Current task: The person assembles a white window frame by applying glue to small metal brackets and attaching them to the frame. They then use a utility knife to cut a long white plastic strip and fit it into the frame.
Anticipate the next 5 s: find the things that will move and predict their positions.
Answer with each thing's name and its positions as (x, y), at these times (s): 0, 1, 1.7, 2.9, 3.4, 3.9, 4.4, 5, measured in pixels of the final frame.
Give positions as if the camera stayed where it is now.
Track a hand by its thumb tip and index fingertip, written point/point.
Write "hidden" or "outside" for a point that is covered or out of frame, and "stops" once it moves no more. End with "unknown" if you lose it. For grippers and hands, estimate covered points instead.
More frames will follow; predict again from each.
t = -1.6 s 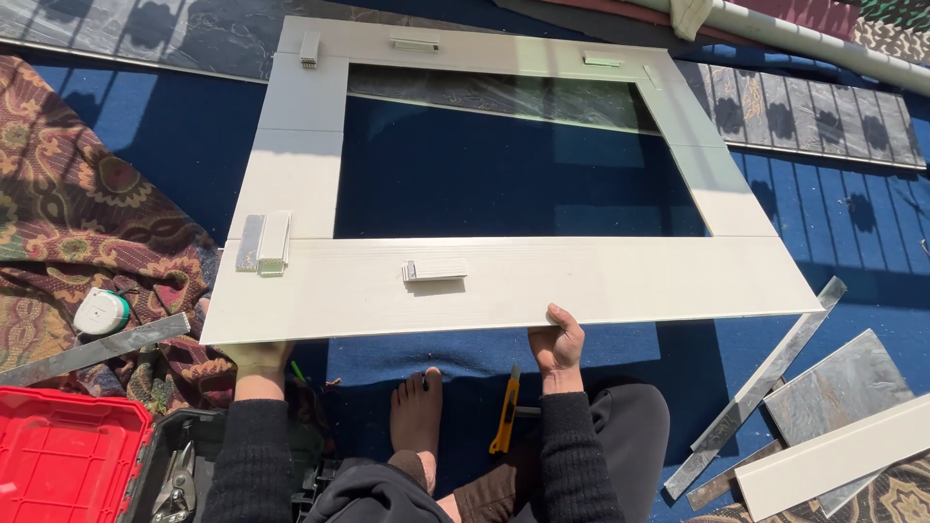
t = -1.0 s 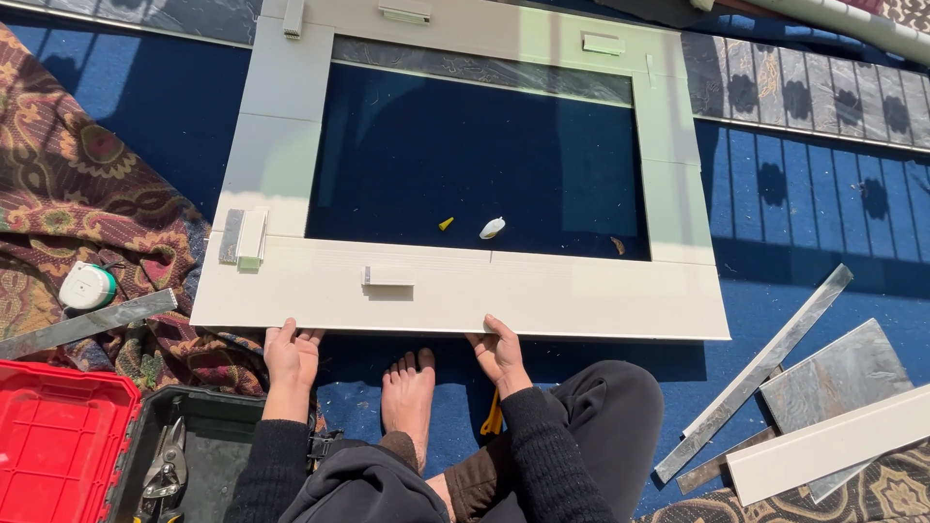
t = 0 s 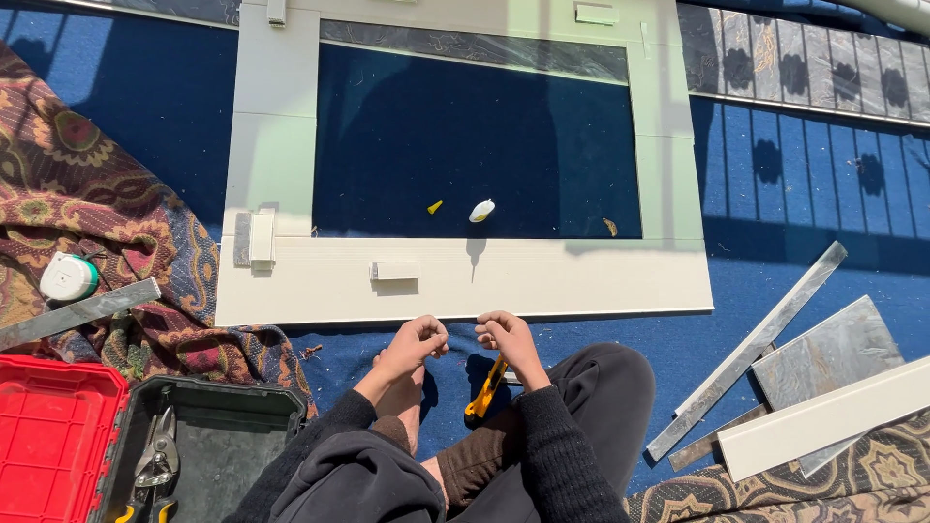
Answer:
long grey marbled plastic strip with white back: (747, 350) (747, 350) (747, 350) (747, 350) (747, 350) (747, 350) (747, 350) (824, 288)
left hand: (446, 338)/(447, 336) (457, 325)/(469, 318) (462, 334)/(471, 312) (458, 333)/(469, 309) (425, 324)/(436, 309) (398, 312)/(403, 306) (453, 313)/(460, 312) (512, 335)/(515, 337)
right hand: (488, 323)/(480, 318) (468, 319)/(462, 307) (469, 319)/(464, 307) (467, 318)/(464, 302) (513, 303)/(511, 290) (502, 304)/(491, 302) (682, 331)/(680, 320) (701, 378)/(732, 372)

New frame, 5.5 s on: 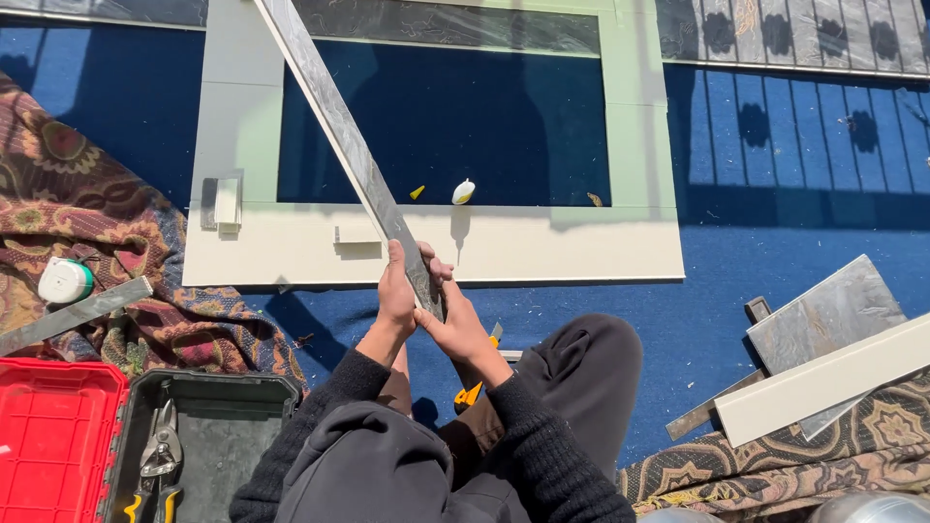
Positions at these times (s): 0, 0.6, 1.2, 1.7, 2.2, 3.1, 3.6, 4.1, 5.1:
long grey marbled plastic strip with white back: (353, 153) (328, 167) (484, 279) (437, 282) (421, 277) (424, 281) (415, 280) (412, 279) (389, 284)
left hand: (390, 241)/(432, 253) (339, 236)/(397, 253) (410, 247)/(413, 270) (248, 248)/(284, 233) (263, 230)/(285, 257) (259, 234)/(279, 261) (243, 233)/(263, 263) (237, 230)/(254, 260) (208, 229)/(229, 259)
right hand: (412, 310)/(427, 267) (376, 304)/(389, 298) (421, 308)/(419, 273) (398, 292)/(406, 275) (326, 281)/(350, 271) (335, 286)/(355, 281) (348, 291)/(368, 286) (356, 290)/(373, 287) (379, 296)/(394, 292)

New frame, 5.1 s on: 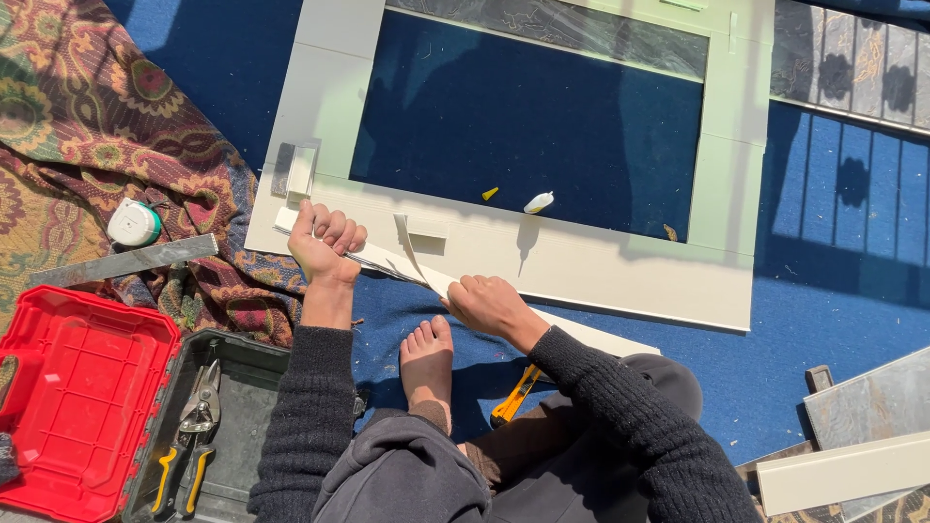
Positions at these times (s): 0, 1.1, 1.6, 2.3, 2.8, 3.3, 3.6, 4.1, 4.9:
long grey marbled plastic strip with white back: (462, 291) (450, 283) (430, 280) (410, 261) (406, 283) (411, 288) (479, 339) (549, 372) (548, 337)
yellow utility knife: (516, 395) (516, 395) (516, 395) (521, 383) (463, 355) (456, 317) (542, 331) (568, 333) (553, 306)
short white plastic sliver: (410, 247) (461, 224) (433, 245) stops
left hand: (304, 200)/(317, 233) (376, 236)/(389, 265) (383, 244)/(388, 264) (351, 235)/(358, 233) (370, 245)/(372, 282) (392, 246)/(393, 289) (504, 322)/(494, 345) (575, 436)/(582, 413) (568, 384)/(534, 392)
right hand: (448, 299)/(462, 299) (454, 276)/(456, 285) (445, 308)/(450, 282) (521, 365)/(551, 341) (444, 339)/(454, 362) (450, 317)/(449, 339) (527, 318)/(521, 345) (535, 325)/(545, 333) (532, 303)/(534, 303)

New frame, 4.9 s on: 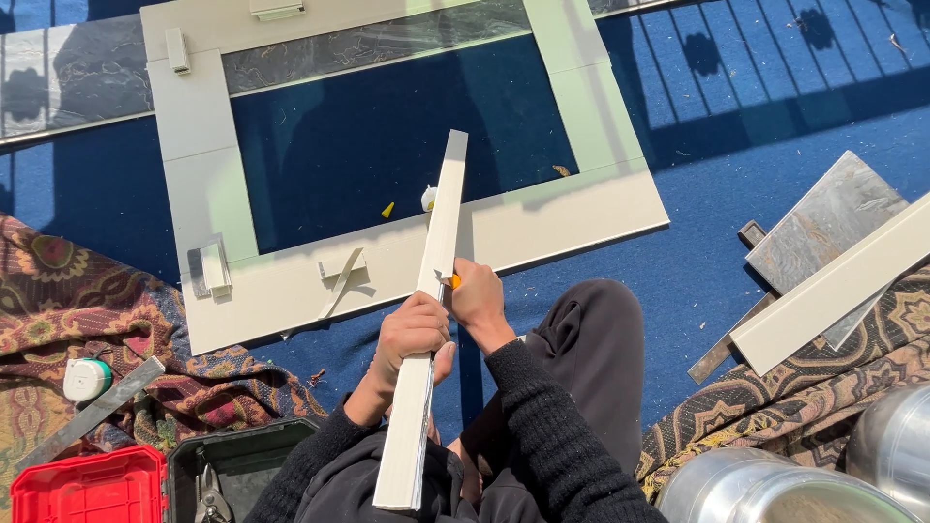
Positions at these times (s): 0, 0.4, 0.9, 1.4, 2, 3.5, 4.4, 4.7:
long grey marbled plastic strip with white back: (427, 308) (428, 303) (414, 272) (397, 253) (409, 257) (338, 298) (378, 307) (378, 307)
yellow utility knife: (456, 280) (461, 252) (475, 209) (526, 177) (571, 170) (723, 293) stops
short white plastic sliver: (339, 286) (339, 286) (339, 286) (339, 286) (339, 286) (339, 286) (348, 264) (392, 281)
long thin white plastic strip: hidden hidden (441, 227) (447, 216) (456, 233) (686, 171) (674, 187) (674, 187)
left hand: (458, 339)/(438, 360) (456, 342)/(438, 362) (443, 337)/(422, 356) (371, 386)/(362, 401) (304, 402)/(306, 424) (241, 289)/(269, 300) (331, 318)/(348, 347) (361, 296)/(377, 306)
right hand: (450, 285)/(452, 285) (452, 258)/(455, 262) (456, 205)/(463, 217) (510, 176)/(513, 181) (560, 170)/(557, 173) (703, 198)/(704, 198) (403, 251)/(399, 245) (442, 278)/(440, 269)

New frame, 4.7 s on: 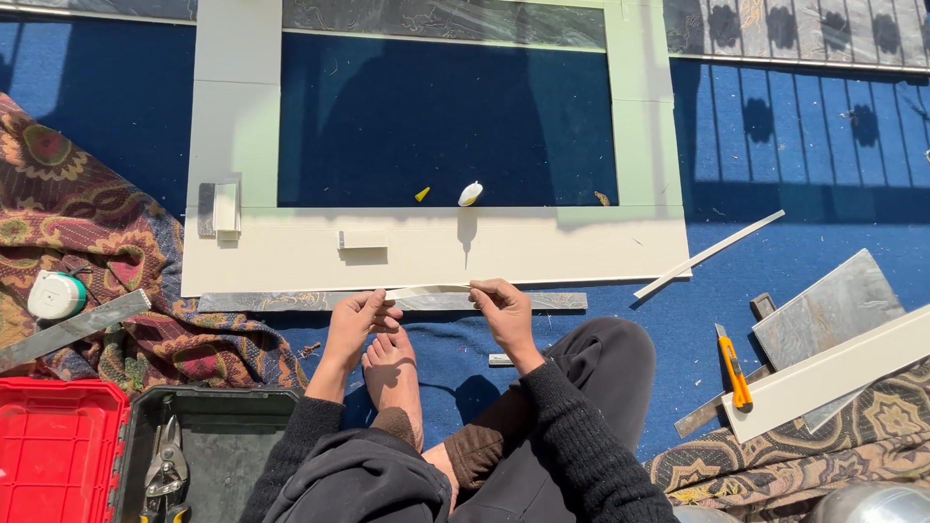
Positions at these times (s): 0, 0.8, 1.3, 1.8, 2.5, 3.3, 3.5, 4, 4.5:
long grey marbled plastic strip with white back: (392, 302) (392, 302) (392, 302) (392, 302) (381, 304) (341, 286) (334, 297) (318, 275) (306, 285)
yellow utility knife: (734, 369) (734, 369) (734, 369) (734, 369) (734, 369) (734, 369) (734, 369) (733, 369) (660, 287)
short white plastic sliver: (430, 289) (446, 301) (437, 299) (462, 289) (869, 278) stops
left hand: (382, 290)/(394, 303) (399, 301)/(410, 302) (390, 295)/(399, 295) (410, 308)/(413, 298) (418, 312)/(423, 300) (407, 290)/(417, 272) (379, 297)/(387, 282) (352, 284)/(362, 268) (338, 296)/(341, 284)
right hand: (471, 292)/(471, 282) (487, 290)/(482, 290) (480, 295)/(477, 293) (511, 281)/(504, 281) (656, 297)/(660, 292) (536, 220)/(528, 214) (515, 245)/(510, 234) (713, 365)/(733, 348) (672, 272)/(653, 269)

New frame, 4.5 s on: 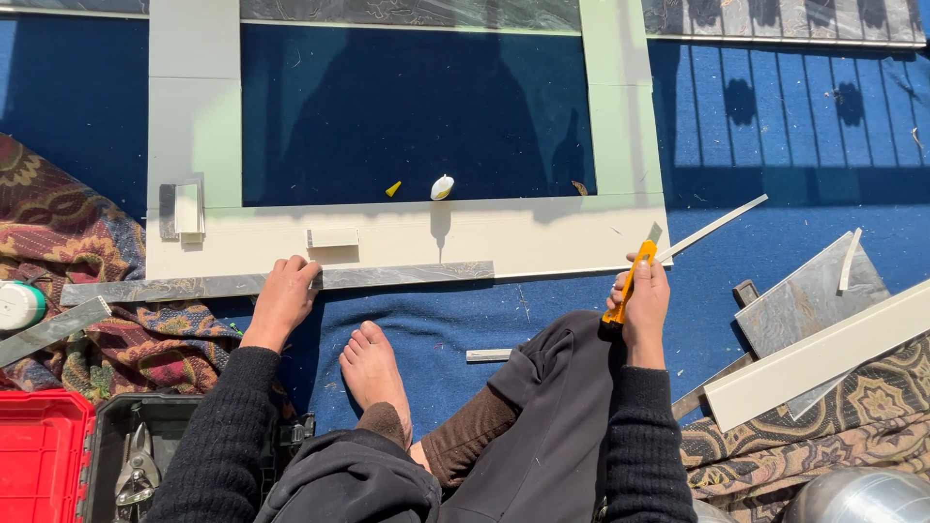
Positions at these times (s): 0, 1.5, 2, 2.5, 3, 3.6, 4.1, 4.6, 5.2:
long grey marbled plastic strip with white back: (279, 282) (298, 283) (303, 285) (331, 282) (334, 281) (386, 276) (388, 279) (417, 268) (427, 268)
yellow utility knife: (632, 276) (456, 284) (462, 306) (447, 288) (442, 287) (461, 285) (451, 283) (467, 299) (442, 278)
left hand: (313, 292)/(315, 280) (424, 284)/(428, 268) (427, 283)/(430, 268) (410, 288)/(411, 266) (412, 286)/(415, 270) (433, 285)/(431, 256) (421, 287)/(424, 271) (453, 276)/(452, 247) (419, 282)/(419, 261)
right hand: (646, 260)/(627, 258) (452, 293)/(458, 290) (456, 315)/(464, 311) (444, 300)/(448, 299) (438, 298)/(445, 294) (457, 296)/(464, 295) (446, 293)/(453, 292) (463, 312)/(468, 309) (441, 289)/(447, 287)

